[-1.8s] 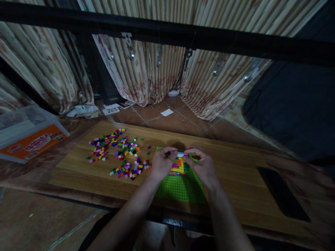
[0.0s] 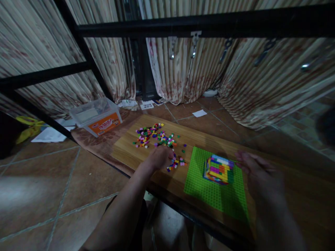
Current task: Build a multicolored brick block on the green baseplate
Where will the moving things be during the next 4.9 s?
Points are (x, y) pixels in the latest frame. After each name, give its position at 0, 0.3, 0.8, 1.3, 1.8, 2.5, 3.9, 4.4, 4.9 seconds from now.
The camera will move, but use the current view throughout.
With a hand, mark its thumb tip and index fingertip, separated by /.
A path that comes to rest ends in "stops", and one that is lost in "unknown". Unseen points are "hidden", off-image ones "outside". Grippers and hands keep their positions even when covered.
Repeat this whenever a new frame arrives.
lavender brick: hidden hidden hidden hidden (239, 155) (230, 160) (223, 158) (231, 164) (231, 164)
left hand: (170, 162)/(174, 161) (173, 162)/(178, 162) (174, 162)/(177, 162) (191, 153)/(192, 155) (214, 154)/(215, 156) (215, 158)/(221, 154) (220, 158)/(218, 154) (183, 130)/(181, 130) (158, 128)/(158, 128)
right hand: (241, 154)/(241, 154) (241, 153)/(240, 154) (242, 153)/(240, 154) (244, 153)/(240, 153) (242, 153)/(237, 152) (233, 155)/(228, 154) (225, 157)/(223, 157) (252, 156)/(247, 153) (179, 160)/(177, 158)

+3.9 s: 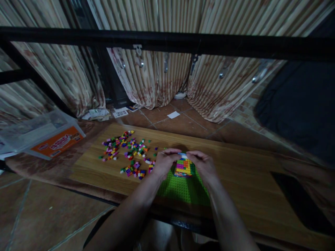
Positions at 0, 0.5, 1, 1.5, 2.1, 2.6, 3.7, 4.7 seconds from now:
magenta brick: hidden hidden hidden hidden hidden hidden (152, 151) (204, 152)
lavender brick: (187, 155) (193, 157) stops
left hand: (183, 155)/(182, 151) (146, 136)/(145, 136) (120, 138)/(120, 137) (105, 138)/(107, 137) (79, 138)/(82, 137) (77, 138)/(79, 136) (151, 155)/(154, 153) (143, 158)/(148, 157)
right hand: (187, 153)/(187, 153) (202, 149)/(200, 147) (150, 165)/(149, 163) (149, 160)/(148, 162) (146, 156)/(145, 156) (142, 150)/(143, 150) (152, 152)/(151, 148) (206, 153)/(205, 151)

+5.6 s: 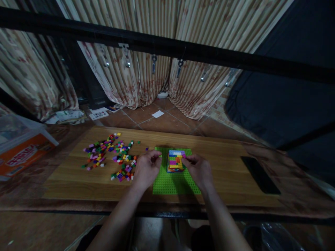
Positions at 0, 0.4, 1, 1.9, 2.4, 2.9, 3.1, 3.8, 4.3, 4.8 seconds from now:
magenta brick: (184, 158) (184, 158) (184, 157) (185, 159) (173, 182) (173, 181) (173, 180) (187, 157) stops
left hand: (161, 158)/(164, 155) (162, 157)/(164, 155) (162, 158)/(165, 155) (169, 161)/(172, 158) (167, 161)/(171, 158) (159, 170)/(165, 168) (159, 170)/(164, 169) (165, 166)/(170, 156) (166, 166)/(173, 157) (166, 166)/(173, 156)
right hand: (183, 158)/(184, 161) (187, 155)/(184, 159) (184, 155)/(184, 157) (186, 156)/(185, 156) (190, 157)/(189, 158) (173, 183)/(172, 186) (174, 181)/(173, 183) (186, 156)/(185, 157) (185, 156)/(185, 158) (184, 156)/(185, 160)

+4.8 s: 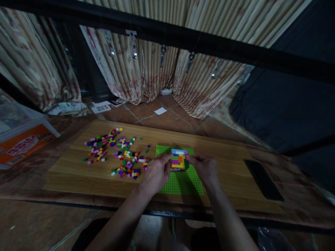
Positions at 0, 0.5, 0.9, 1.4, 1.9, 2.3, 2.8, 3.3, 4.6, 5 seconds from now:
small orange brick: hidden hidden hidden (164, 158) (169, 162) hidden hidden hidden hidden (181, 160)
left hand: (168, 165)/(175, 155) (169, 165)/(176, 156) (169, 164)/(175, 156) (166, 163)/(169, 154) (175, 167)/(172, 157) (149, 158)/(154, 157) (155, 160)/(160, 159) (175, 164)/(184, 157) (175, 164)/(182, 156) (132, 159)/(138, 154)
right hand: (187, 156)/(188, 160) (186, 155)/(188, 159) (186, 156)/(189, 159) (193, 153)/(193, 159) (172, 163)/(169, 163) (196, 155)/(194, 148) (188, 157)/(186, 157) (186, 157)/(186, 158) (185, 154)/(187, 152) (194, 152)/(197, 151)

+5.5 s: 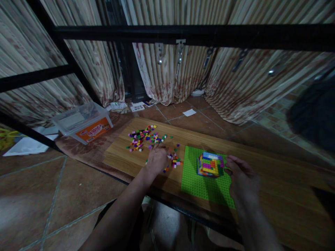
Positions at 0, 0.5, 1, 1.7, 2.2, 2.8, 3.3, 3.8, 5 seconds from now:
left hand: (166, 157)/(169, 157) (154, 149)/(162, 145) (170, 149)/(170, 151) (218, 161)/(220, 160) (220, 162)/(220, 161) (220, 167)/(220, 161) (206, 156)/(208, 147) (155, 150)/(160, 147) (145, 156)/(150, 157)
right hand: (227, 159)/(230, 157) (226, 159)/(229, 158) (228, 159)/(230, 158) (224, 159)/(222, 158) (223, 160)/(221, 159) (223, 159)/(220, 160) (236, 157)/(233, 159) (185, 168)/(179, 166) (161, 162)/(158, 159)

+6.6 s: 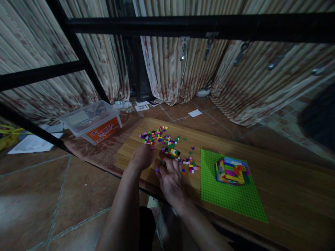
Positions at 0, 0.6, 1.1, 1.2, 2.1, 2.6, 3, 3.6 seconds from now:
small purple brick: (157, 170) (265, 161) (252, 171) (245, 171) (244, 169) hidden hidden hidden
left hand: (154, 151)/(155, 156) (196, 158)/(200, 157) (227, 165)/(232, 162) (232, 168)/(236, 164) (241, 172)/(243, 170) (229, 162)/(231, 161) (181, 141)/(182, 139) (179, 148)/(181, 146)
right hand: (159, 171)/(156, 168) (264, 162)/(263, 156) (256, 174)/(251, 170) (248, 174)/(245, 169) (246, 167)/(244, 161) (250, 166)/(248, 161) (220, 178)/(211, 172) (199, 170)/(194, 169)

